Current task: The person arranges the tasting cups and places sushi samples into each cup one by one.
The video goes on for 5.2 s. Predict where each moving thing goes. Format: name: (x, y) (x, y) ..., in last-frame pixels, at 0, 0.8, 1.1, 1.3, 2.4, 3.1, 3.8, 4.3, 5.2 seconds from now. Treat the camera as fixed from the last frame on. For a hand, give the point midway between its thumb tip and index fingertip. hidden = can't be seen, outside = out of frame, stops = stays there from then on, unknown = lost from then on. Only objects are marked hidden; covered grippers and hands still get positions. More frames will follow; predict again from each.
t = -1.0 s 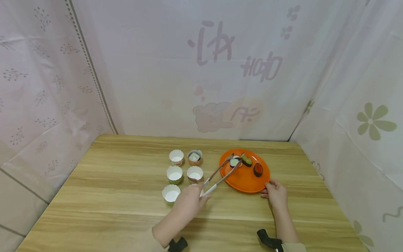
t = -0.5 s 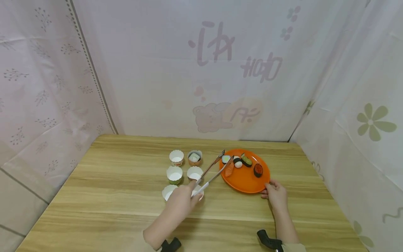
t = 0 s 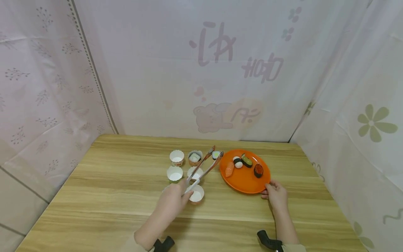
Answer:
metal tongs with white handles: (199, 173) (182, 170) (177, 169) (175, 169) (162, 171) stops
maki roll with pale green center: (217, 155) (199, 152) (193, 150) (191, 151) (177, 152) (176, 154) (176, 155) (176, 159) (176, 159)
left hand: (197, 187) (181, 185) (177, 185) (174, 184) (162, 186) stops

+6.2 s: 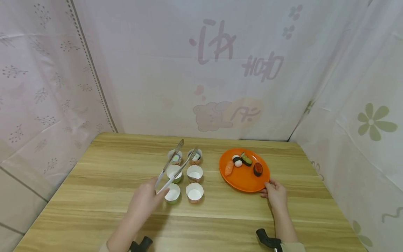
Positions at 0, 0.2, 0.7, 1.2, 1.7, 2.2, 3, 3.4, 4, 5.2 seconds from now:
metal tongs with white handles: (171, 171) (176, 170) (185, 172) (193, 174) (200, 176) (209, 178) (213, 183) stops
left hand: (171, 184) (176, 185) (186, 186) (193, 187) (202, 190) (209, 192) (213, 196) (214, 196) (214, 195) (216, 198)

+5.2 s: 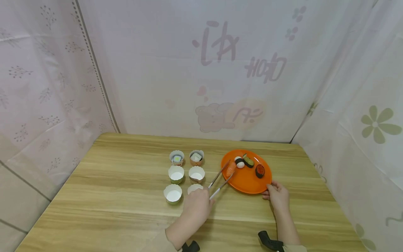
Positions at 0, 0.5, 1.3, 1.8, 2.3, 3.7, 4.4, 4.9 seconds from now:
metal tongs with white handles: (216, 185) (216, 185) (216, 185) (216, 185) (213, 184) (195, 181) (182, 184) (180, 186)
orange salmon nigiri: (230, 168) (231, 169) (231, 169) (231, 167) (229, 166) (213, 160) (202, 163) (199, 165)
left hand: (218, 199) (217, 199) (217, 197) (217, 196) (214, 195) (195, 195) (184, 198) (180, 200)

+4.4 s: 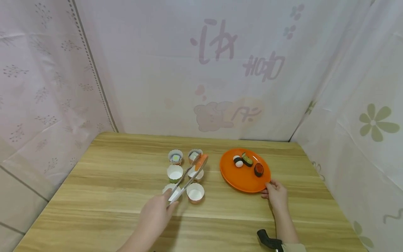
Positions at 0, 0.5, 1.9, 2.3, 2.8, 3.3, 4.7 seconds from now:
metal tongs with white handles: (181, 183) (179, 186) (176, 188) (175, 187) (176, 186) (177, 185) (194, 177)
orange salmon nigiri: (201, 162) (198, 164) (195, 165) (194, 166) stops
left hand: (183, 198) (179, 200) (176, 203) (174, 204) (173, 202) (175, 201) (195, 190)

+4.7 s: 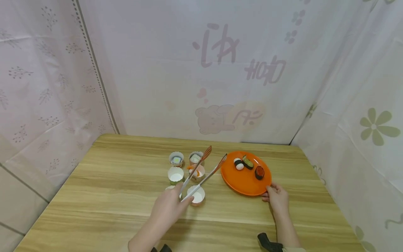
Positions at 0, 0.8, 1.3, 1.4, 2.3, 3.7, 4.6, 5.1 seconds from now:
metal tongs with white handles: (195, 179) (202, 178) (207, 178) (208, 178) (215, 180) (223, 180) (227, 180) (227, 180)
left hand: (196, 192) (203, 188) (209, 188) (210, 187) (217, 190) (225, 192) (228, 195) (228, 194)

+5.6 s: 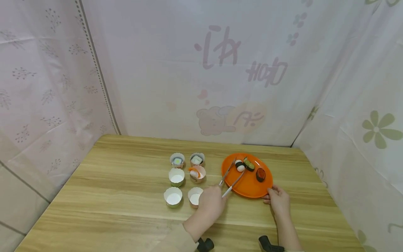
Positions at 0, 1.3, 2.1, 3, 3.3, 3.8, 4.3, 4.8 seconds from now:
metal tongs with white handles: (228, 182) (227, 182) (227, 181) (221, 181) (218, 181) (215, 181) (209, 180) (201, 181)
white nigiri with seaweed band: (240, 166) (239, 166) (240, 164) (237, 163) (234, 161) (233, 161) (228, 160) (220, 158)
left hand: (230, 196) (228, 197) (228, 197) (222, 194) (219, 193) (216, 194) (211, 195) (202, 195)

